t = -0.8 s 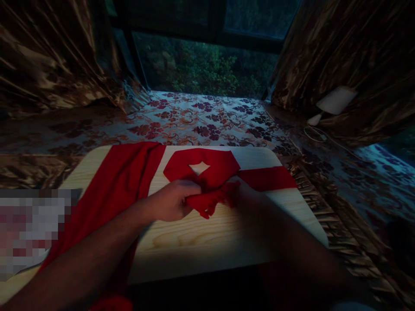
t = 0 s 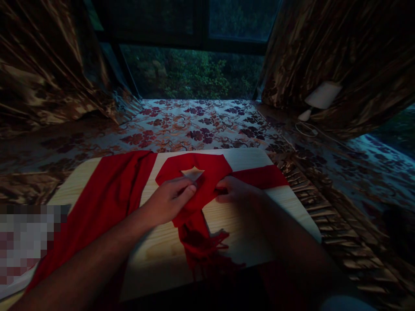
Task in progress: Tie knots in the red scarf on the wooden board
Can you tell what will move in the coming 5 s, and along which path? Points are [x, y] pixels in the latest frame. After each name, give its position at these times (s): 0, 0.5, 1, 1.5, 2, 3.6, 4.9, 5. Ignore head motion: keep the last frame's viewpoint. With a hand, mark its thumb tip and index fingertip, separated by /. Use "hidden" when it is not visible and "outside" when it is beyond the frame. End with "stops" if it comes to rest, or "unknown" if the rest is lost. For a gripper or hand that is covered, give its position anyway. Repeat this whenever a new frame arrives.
red fringed scarf: [204, 192] [212, 188] [215, 187] [215, 187] [219, 190] [220, 185] [201, 199] [203, 196]
left hand: [198, 193]/[201, 197] [205, 198]/[209, 179] [207, 202]/[214, 187] [207, 202]/[210, 177] [208, 207]/[215, 190] [210, 208]/[215, 189] [164, 167]/[172, 153] [164, 164]/[168, 154]
right hand: [218, 201]/[220, 199] [228, 175]/[227, 176] [234, 173]/[227, 156] [238, 160]/[238, 157] [255, 168]/[255, 169] [265, 122]/[273, 105] [222, 165]/[223, 159] [223, 162]/[226, 156]

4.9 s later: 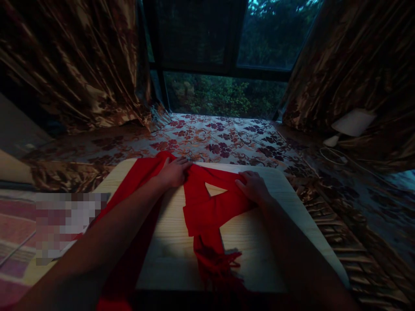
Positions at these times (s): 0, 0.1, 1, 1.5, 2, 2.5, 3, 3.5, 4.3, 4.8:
red fringed scarf: [214, 210] [215, 207] [219, 201] [216, 203] [219, 201] [220, 201] [222, 199] [220, 204] [223, 203] [222, 199]
left hand: [185, 174]/[193, 163] [185, 172]/[189, 163] [179, 160]/[181, 171] [194, 178]/[188, 166] unknown
right hand: [237, 180]/[239, 174] [239, 178]/[241, 172] [245, 174]/[248, 169] [246, 174]/[248, 169] [245, 174]/[248, 170] [245, 174]/[248, 170] [246, 174]/[248, 170] [245, 174]/[248, 170] [242, 182]/[246, 166] [261, 179]/[257, 167]

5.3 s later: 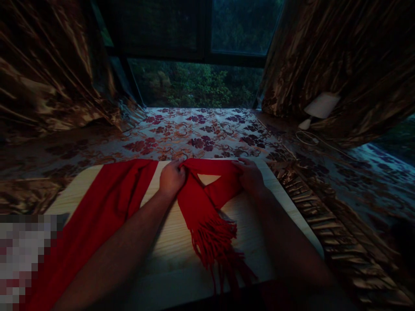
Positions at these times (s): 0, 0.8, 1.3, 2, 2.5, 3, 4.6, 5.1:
red fringed scarf: [206, 199] [206, 200] [207, 201] [202, 208] [206, 202] [206, 205] [201, 209] [200, 208]
left hand: [183, 167]/[186, 161] [187, 175]/[190, 163] [192, 192]/[199, 191] [192, 193]/[202, 192] [197, 208]/[206, 190] [199, 209]/[206, 191] [191, 183]/[196, 188] unknown
right hand: [243, 173]/[233, 162] [222, 181]/[219, 170] [217, 185]/[220, 191] [202, 213]/[192, 210] [204, 243]/[207, 235] outside [204, 196]/[201, 192] [208, 210]/[205, 206]

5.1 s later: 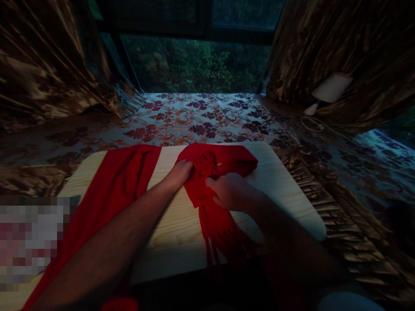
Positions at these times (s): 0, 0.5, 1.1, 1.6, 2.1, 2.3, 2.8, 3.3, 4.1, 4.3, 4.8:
red fringed scarf: [206, 190] [205, 190] [207, 183] stops
right hand: [214, 192]/[211, 188] [217, 199]/[211, 187] [216, 187]/[210, 184] [212, 193]/[217, 196] [211, 191]/[208, 185] [212, 189]/[206, 179] [213, 190]/[208, 182] [211, 192]/[203, 176] [221, 189]/[217, 188] [224, 184]/[216, 183] [215, 199]/[209, 196]

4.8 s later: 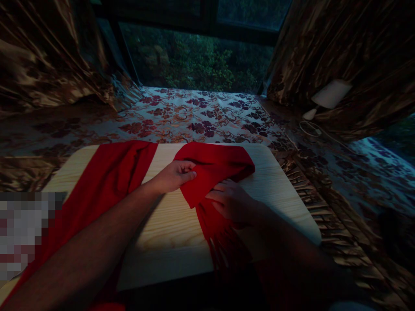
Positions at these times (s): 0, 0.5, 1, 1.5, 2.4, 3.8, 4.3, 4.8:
red fringed scarf: [207, 185] [209, 189] [211, 191] [211, 193] [211, 192] [207, 191] [205, 191] [199, 193]
left hand: [201, 177]/[200, 176] [200, 178]/[202, 174] [200, 185]/[206, 176] [201, 184]/[206, 176] [202, 184]/[206, 176] [200, 177]/[207, 169] [201, 175]/[199, 167] [197, 173]/[186, 172]
right hand: [212, 201]/[206, 198] [222, 245]/[209, 237] [227, 203]/[227, 206] [225, 213]/[226, 199] [227, 226]/[237, 231] [219, 189]/[214, 167] [213, 200]/[208, 175] [211, 192]/[206, 178]

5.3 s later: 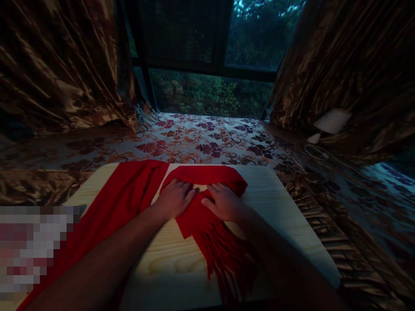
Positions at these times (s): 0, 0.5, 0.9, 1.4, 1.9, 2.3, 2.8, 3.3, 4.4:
red fringed scarf: [198, 214] [199, 213] [202, 213] [200, 214] [200, 214] [202, 209] [204, 209] [203, 210] [208, 207]
left hand: [196, 192]/[193, 194] [194, 188]/[189, 188] [196, 188]/[191, 190] [196, 189]/[191, 173] [197, 190]/[189, 178] [193, 185]/[192, 185] [190, 189]/[188, 173] [193, 192]/[196, 180] [186, 179]/[181, 168]
right hand: [202, 201]/[205, 189] [202, 201]/[207, 185] [207, 195]/[210, 190] [208, 196]/[208, 188] [208, 195]/[208, 182] [215, 186]/[215, 185] [217, 187]/[217, 173] [215, 189]/[213, 176] [232, 172]/[233, 171]

